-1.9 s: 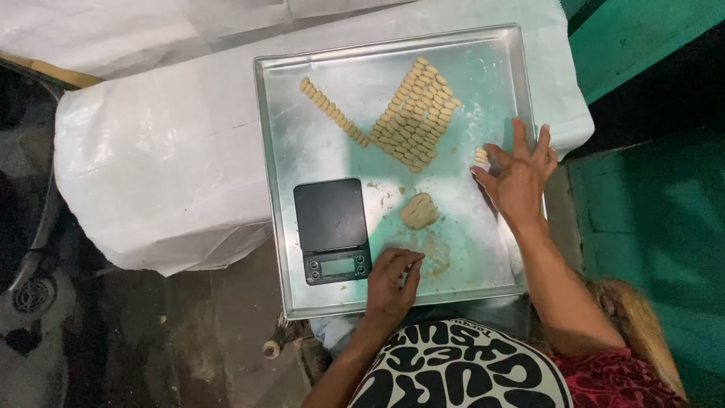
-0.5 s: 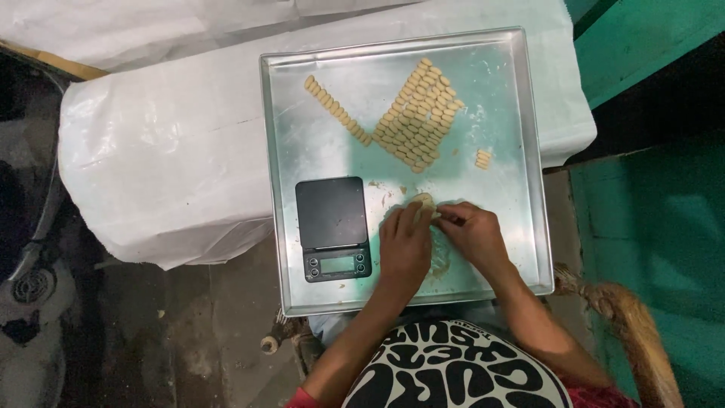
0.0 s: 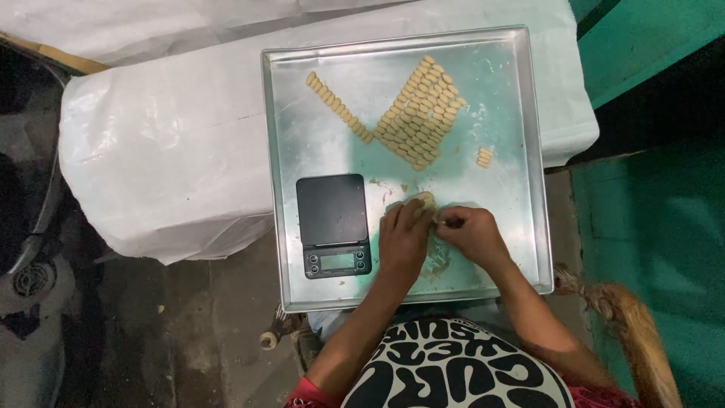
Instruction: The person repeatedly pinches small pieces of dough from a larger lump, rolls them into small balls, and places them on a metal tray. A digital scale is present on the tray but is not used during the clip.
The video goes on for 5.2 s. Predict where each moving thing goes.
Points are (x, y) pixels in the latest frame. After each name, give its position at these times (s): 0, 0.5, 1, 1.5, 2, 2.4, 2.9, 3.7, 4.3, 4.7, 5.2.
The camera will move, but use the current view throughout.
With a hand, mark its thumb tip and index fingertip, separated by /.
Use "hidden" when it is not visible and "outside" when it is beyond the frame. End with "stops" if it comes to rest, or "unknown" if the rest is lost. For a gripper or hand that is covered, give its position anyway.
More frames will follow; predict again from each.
small dough piece: (438, 221) (428, 225) (344, 198) (378, 224) (412, 250) (412, 250) (412, 254) (411, 250) (433, 222) (470, 196) hidden
left hand: (430, 220)/(431, 214) (424, 229)/(421, 220) (343, 213)/(346, 201) (362, 219)/(363, 213) (409, 258)/(410, 245) (408, 250)/(408, 247) (407, 251)/(410, 253) (413, 253)/(418, 252) (410, 255)/(420, 249) (422, 274)/(430, 265) (421, 272)/(429, 263)
right hand: (432, 230)/(436, 220) (438, 224)/(430, 222) (436, 223)/(427, 220) (416, 239)/(413, 232) (416, 246)/(414, 243) (414, 253)/(412, 244) (412, 260)/(406, 247) (417, 258)/(407, 244) (438, 229)/(435, 214) (471, 206)/(471, 192) (457, 220)/(469, 192)

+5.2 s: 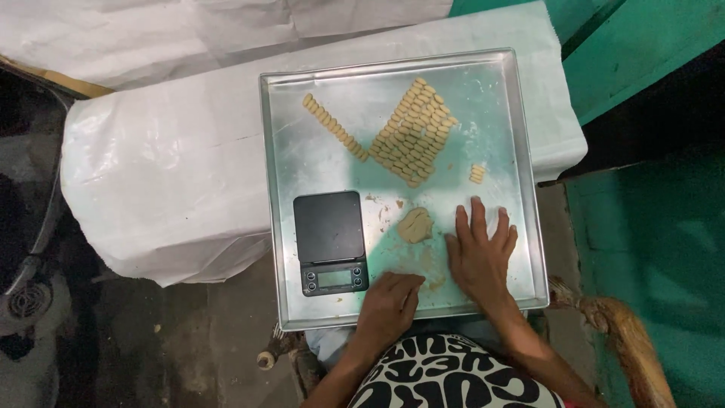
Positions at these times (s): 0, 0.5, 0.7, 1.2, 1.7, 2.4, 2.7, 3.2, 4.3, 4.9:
small dough piece: hidden hidden hidden (458, 216) (468, 191) (473, 185) stops
right hand: (449, 237)/(460, 209) (441, 243)/(459, 211) (442, 245)/(459, 211) (464, 225)/(465, 214) (469, 191)/(470, 190) (475, 185)/(478, 185) (476, 201)/(477, 192) (425, 242)/(429, 221) (431, 240)/(432, 231) (434, 267)/(427, 253)

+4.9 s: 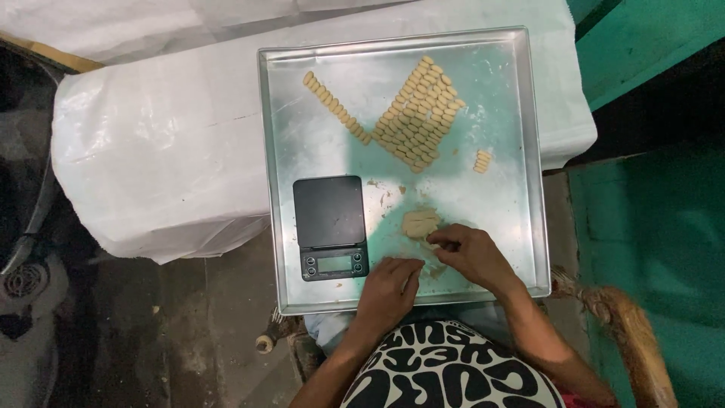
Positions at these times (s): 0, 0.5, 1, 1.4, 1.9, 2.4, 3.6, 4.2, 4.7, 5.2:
large dough lump: (420, 223) (419, 224) (417, 225) (413, 222) (405, 211) stops
small dough piece: (432, 244) (417, 257) (342, 217) (345, 212) (407, 244) (409, 252) (430, 233) (417, 240) (421, 236) (459, 202)
left hand: (418, 269)/(425, 261) (413, 259)/(413, 250) (334, 224)/(337, 214) (343, 218)/(337, 210) (404, 249)/(403, 242) (408, 254)/(412, 245) (426, 241)/(429, 223) (416, 240)/(414, 232) (409, 243)/(415, 246) (422, 269)/(425, 260)
right hand: (437, 253)/(430, 239) (421, 261)/(416, 248) (432, 245)/(430, 234) (431, 242)/(426, 227) (416, 248)/(412, 238) (412, 252)/(409, 238) (438, 232)/(434, 229) (423, 245)/(418, 234) (424, 238)/(417, 229) (457, 204)/(451, 197)

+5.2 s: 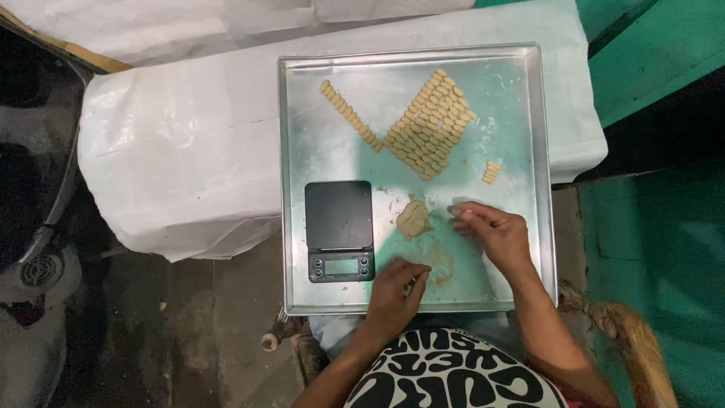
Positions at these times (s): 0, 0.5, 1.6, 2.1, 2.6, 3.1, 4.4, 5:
small dough piece: (466, 212) (461, 212) hidden hidden hidden (450, 203) (485, 186) (484, 184)
right hand: (464, 213)/(458, 206) (464, 211)/(458, 204) (448, 229)/(456, 200) (438, 238)/(450, 205) (437, 237)/(449, 203) (453, 207)/(448, 198) (491, 187)/(488, 184) (427, 237)/(433, 219)

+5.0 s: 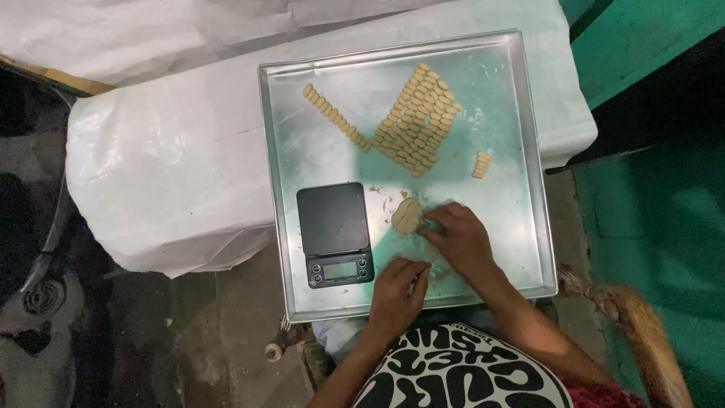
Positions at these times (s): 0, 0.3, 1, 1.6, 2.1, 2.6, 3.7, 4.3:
small dough piece: hidden hidden (422, 229) (412, 258) (346, 225) (407, 264) (413, 277) (409, 286)
left hand: (427, 271)/(428, 264) (427, 272)/(429, 264) (427, 272)/(429, 266) (415, 263)/(411, 252) (342, 232)/(344, 223) (408, 271)/(407, 264) (410, 280)/(412, 274) (411, 277)/(414, 276)
right hand: (423, 233)/(427, 215) (424, 229)/(427, 226) (430, 231)/(424, 218) (414, 259)/(412, 250) (416, 263)/(415, 253) (413, 273)/(413, 260) (418, 282)/(416, 269) (412, 303)/(409, 285)

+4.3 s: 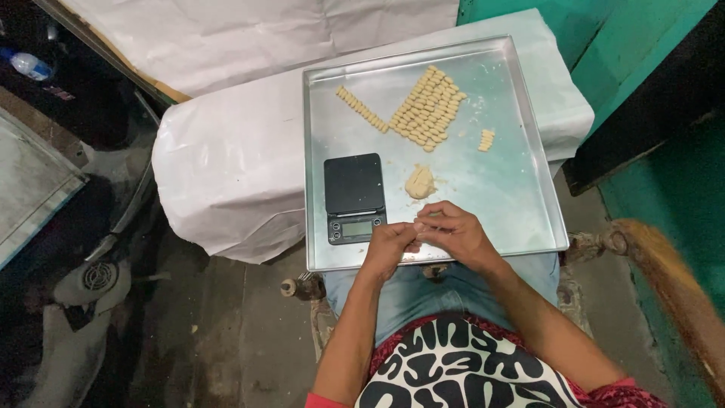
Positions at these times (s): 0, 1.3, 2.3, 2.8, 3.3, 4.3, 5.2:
small dough piece: (417, 228) (439, 215) hidden hidden hidden (470, 189) (477, 153)
right hand: (418, 236)/(415, 217) (443, 209)/(440, 208) (454, 205)/(469, 177) (460, 210)/(474, 187) (452, 207)/(470, 182) (474, 186)/(473, 186) (482, 164)/(481, 159)

